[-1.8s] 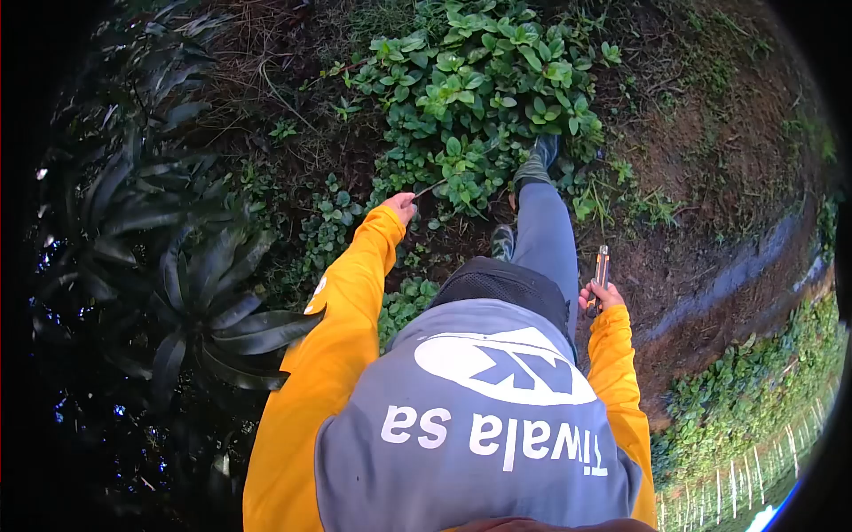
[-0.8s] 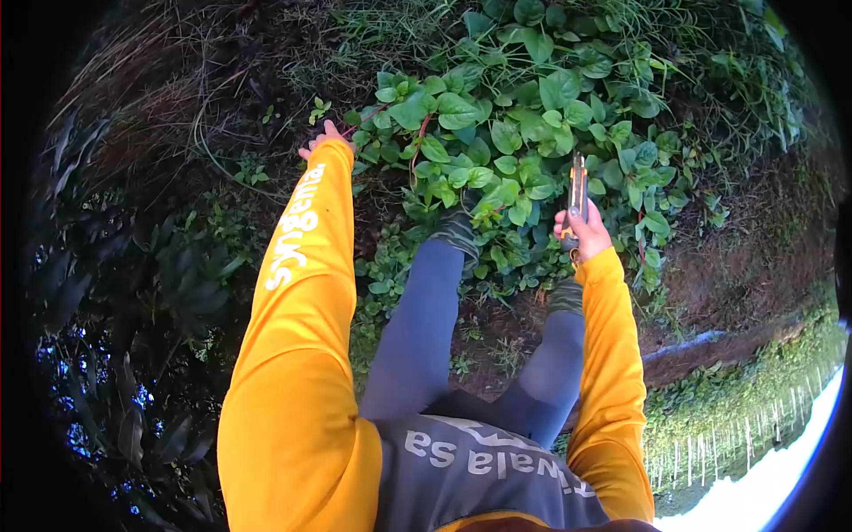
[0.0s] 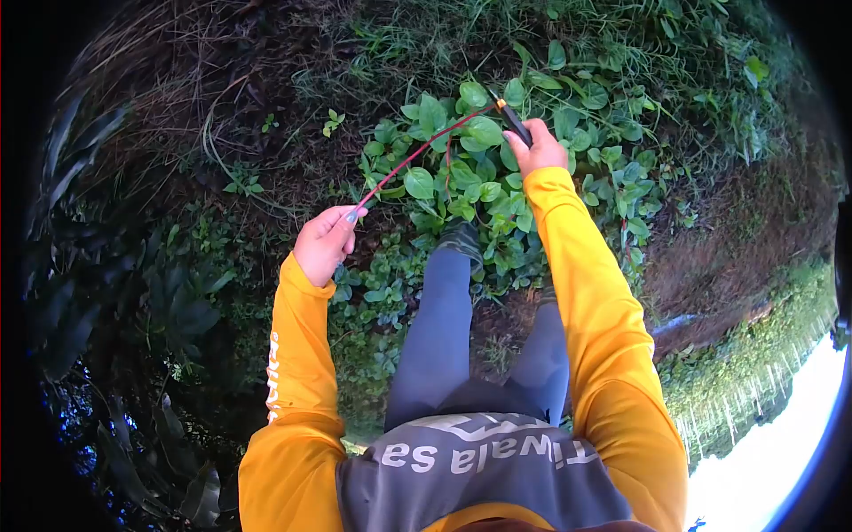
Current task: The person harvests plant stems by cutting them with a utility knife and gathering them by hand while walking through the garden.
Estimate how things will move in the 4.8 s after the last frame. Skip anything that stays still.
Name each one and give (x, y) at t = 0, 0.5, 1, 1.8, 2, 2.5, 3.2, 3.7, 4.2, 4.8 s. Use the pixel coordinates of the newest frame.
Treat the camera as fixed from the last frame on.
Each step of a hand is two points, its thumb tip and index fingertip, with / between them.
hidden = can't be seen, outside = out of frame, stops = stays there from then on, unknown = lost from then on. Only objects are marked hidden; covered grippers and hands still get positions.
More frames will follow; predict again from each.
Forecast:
black and orange utility knife: (511, 120) (576, 211) (532, 271) (588, 236) (550, 220) (546, 209) (510, 197) (566, 179) (640, 253) (641, 276)
bunch of leafy red stems: (410, 157) (303, 149) (428, 169) (436, 224) (445, 236) (412, 255) (417, 222) (480, 205) (481, 221) (626, 226)
left hand: (352, 214)/(365, 214) (300, 189)/(307, 185) (436, 185)/(428, 189) (418, 258)/(421, 253) (428, 273)/(431, 266) (394, 297)/(402, 285) (412, 236)/(432, 234) (489, 234)/(492, 234) (473, 248)/(489, 257) (632, 258)/(625, 257)
right hand: (506, 136)/(522, 131) (561, 217)/(568, 221) (520, 274)/(525, 279) (587, 248)/(593, 236) (549, 232)/(557, 223) (546, 220)/(551, 214) (500, 209)/(481, 205) (562, 192)/(572, 185) (639, 259)/(649, 256) (632, 290)/(636, 280)

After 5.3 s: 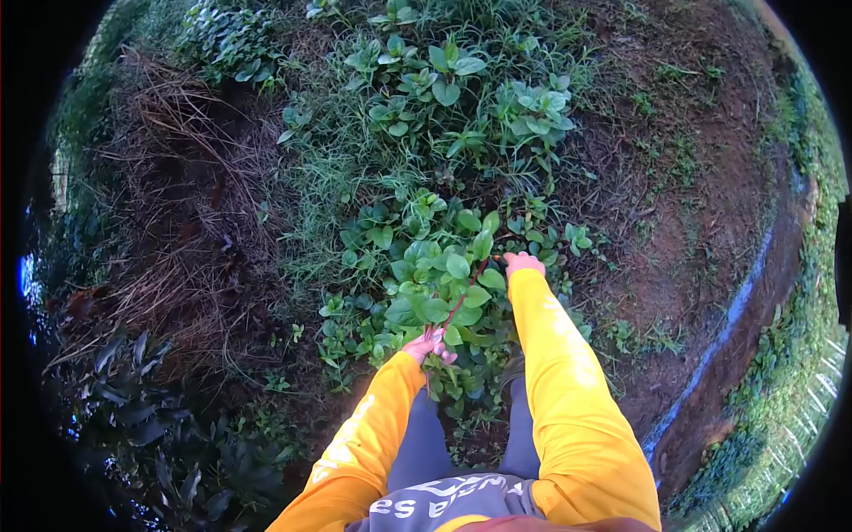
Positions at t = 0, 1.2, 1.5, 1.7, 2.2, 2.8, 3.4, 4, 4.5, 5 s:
black and orange utility knife: (502, 258) (764, 204) (757, 75) (737, 13) hidden hidden hidden hidden outside outside
bunch of leafy red stems: (439, 299) (282, 5) outside outside hidden hidden hidden outside outside outside
left hand: (437, 335)/(444, 331) (295, 0)/outside outside outside unknown
right hand: (513, 266)/(507, 258) (758, 241)/(762, 248) (744, 142)/(748, 149) (726, 79)/(729, 84) unknown

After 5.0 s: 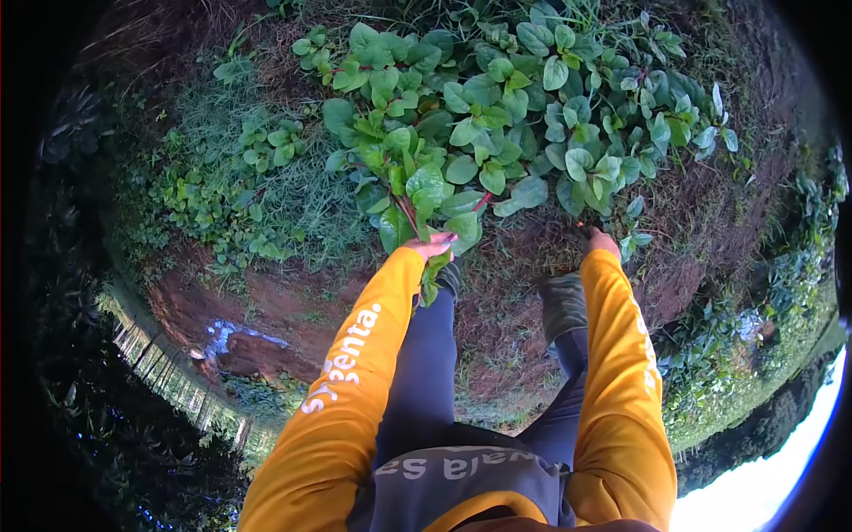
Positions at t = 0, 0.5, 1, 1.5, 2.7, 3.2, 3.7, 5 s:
black and orange utility knife: (584, 229) (547, 185) (311, 87) (442, 264) (630, 409) hidden hidden hidden
bunch of leafy red stems: (423, 213) (411, 219) (404, 264) (416, 202) (477, 275) (744, 514) hidden hidden
left hand: (449, 247)/(455, 239) (442, 255)/(450, 246) (416, 275)/(426, 274) (427, 211)/(464, 214) (475, 298)/(503, 293) unknown
right hand: (585, 239)/(590, 232) (548, 198)/(552, 185) (330, 78)/(312, 64) (439, 263)/(429, 247) (614, 407)/(614, 412) (668, 439)/(667, 439) (762, 375)/(762, 374) unknown

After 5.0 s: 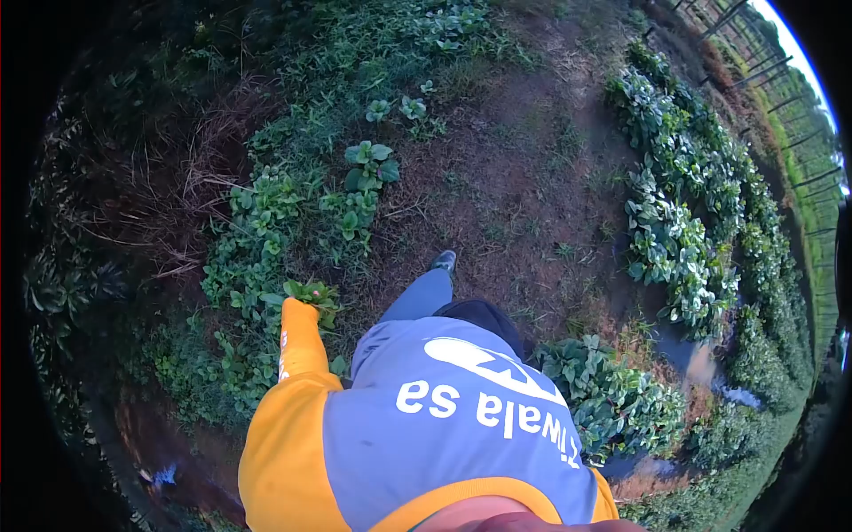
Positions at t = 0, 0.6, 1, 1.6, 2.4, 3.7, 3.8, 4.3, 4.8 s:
black and orange utility knife: hidden (583, 251) (616, 128) (591, 38) outside outside outside (464, 10) (473, 6)
bunch of leafy red stems: (309, 298) (395, 89) (428, 67) outside outside outside outside (485, 2) outside
left hand: (315, 294)/(305, 298) (372, 83)/(380, 83) (410, 56)/(411, 54) outside outside outside outside outside/(486, 2) outside
right hand: (525, 390)/(530, 390) (581, 260)/(580, 265) (613, 136)/(615, 139) (611, 72)/(612, 74) outside outside outside (465, 8)/(463, 10) (473, 4)/(470, 6)

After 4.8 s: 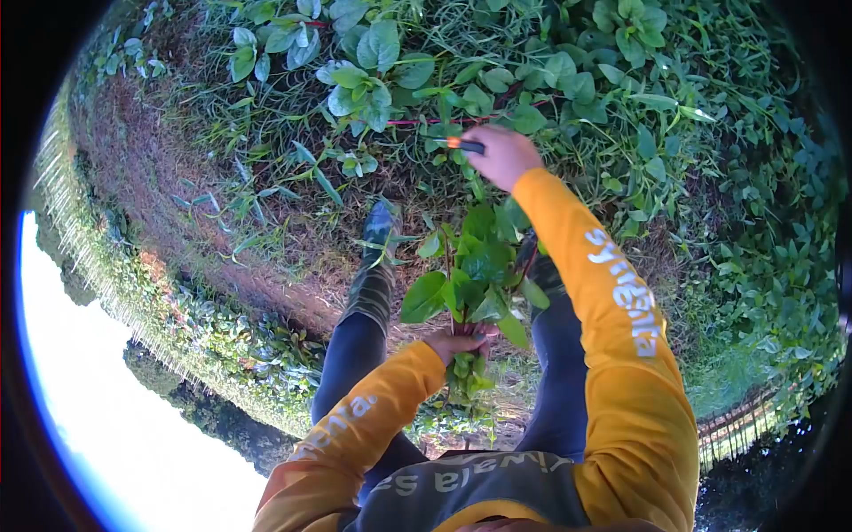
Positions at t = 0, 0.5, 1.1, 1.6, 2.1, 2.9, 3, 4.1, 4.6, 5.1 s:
black and orange utility knife: (463, 145) (434, 236) (572, 139) (599, 136) (496, 170) (565, 77) (581, 85) (765, 325) hidden hidden
bunch of leafy red stems: (469, 286) (425, 268) (494, 228) (487, 252) (462, 260) (500, 172) (494, 170) (66, 256) outside outside
left hand: (483, 336)/(495, 326) (455, 292)/(462, 288) (509, 272)/(520, 264) (505, 306)/(515, 299) (488, 283)/(493, 286) (522, 177)/(534, 174) (514, 178)/(525, 174) (73, 307)/(56, 189) outside outside
right hand: (475, 152)/(474, 131) (445, 241)/(435, 226) (575, 164)/(577, 149) (592, 150)/(598, 137) (498, 173)/(499, 161) (583, 82)/(582, 82) (597, 93)/(594, 90) (746, 329)/(746, 331) (774, 56)/(775, 63) unknown

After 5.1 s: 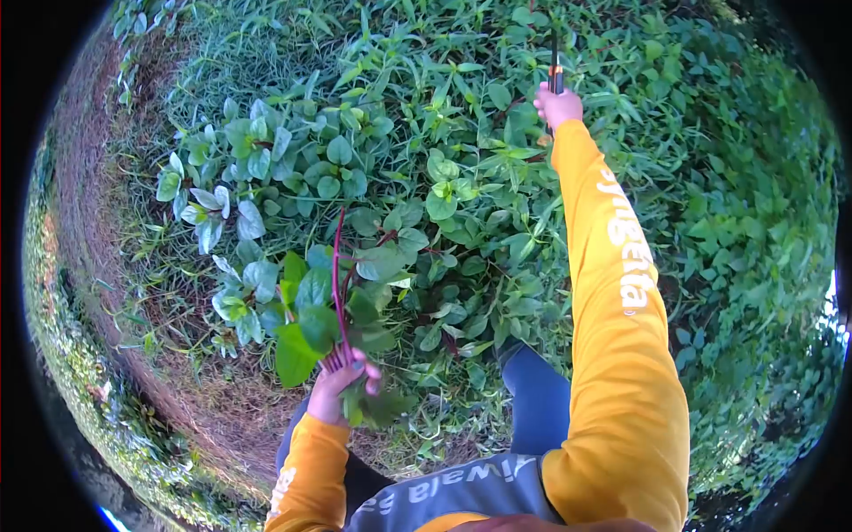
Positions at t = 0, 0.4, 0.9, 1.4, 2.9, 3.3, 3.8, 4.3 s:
black and orange utility knife: (555, 80) (537, 119) (491, 338) (478, 233) (514, 262) (525, 282) (503, 293) (508, 248)
bunch of leafy red stems: (333, 319) (349, 308) (433, 291) (427, 288) (426, 305) (428, 304) (433, 295) (427, 297)
left hand: (358, 366)/(357, 354) (374, 356)/(375, 349) (469, 299)/(476, 298) (445, 307)/(448, 299) (455, 320)/(465, 322) (452, 315)/(460, 314) (458, 309)/(464, 311) (434, 322)/(437, 318)
right hand: (536, 87)/(537, 90) (517, 124)/(518, 124) (488, 339)/(491, 328) (482, 236)/(488, 230) (511, 273)/(521, 257) (510, 296)/(515, 291) (499, 308)/(506, 300) (516, 258)/(512, 255)

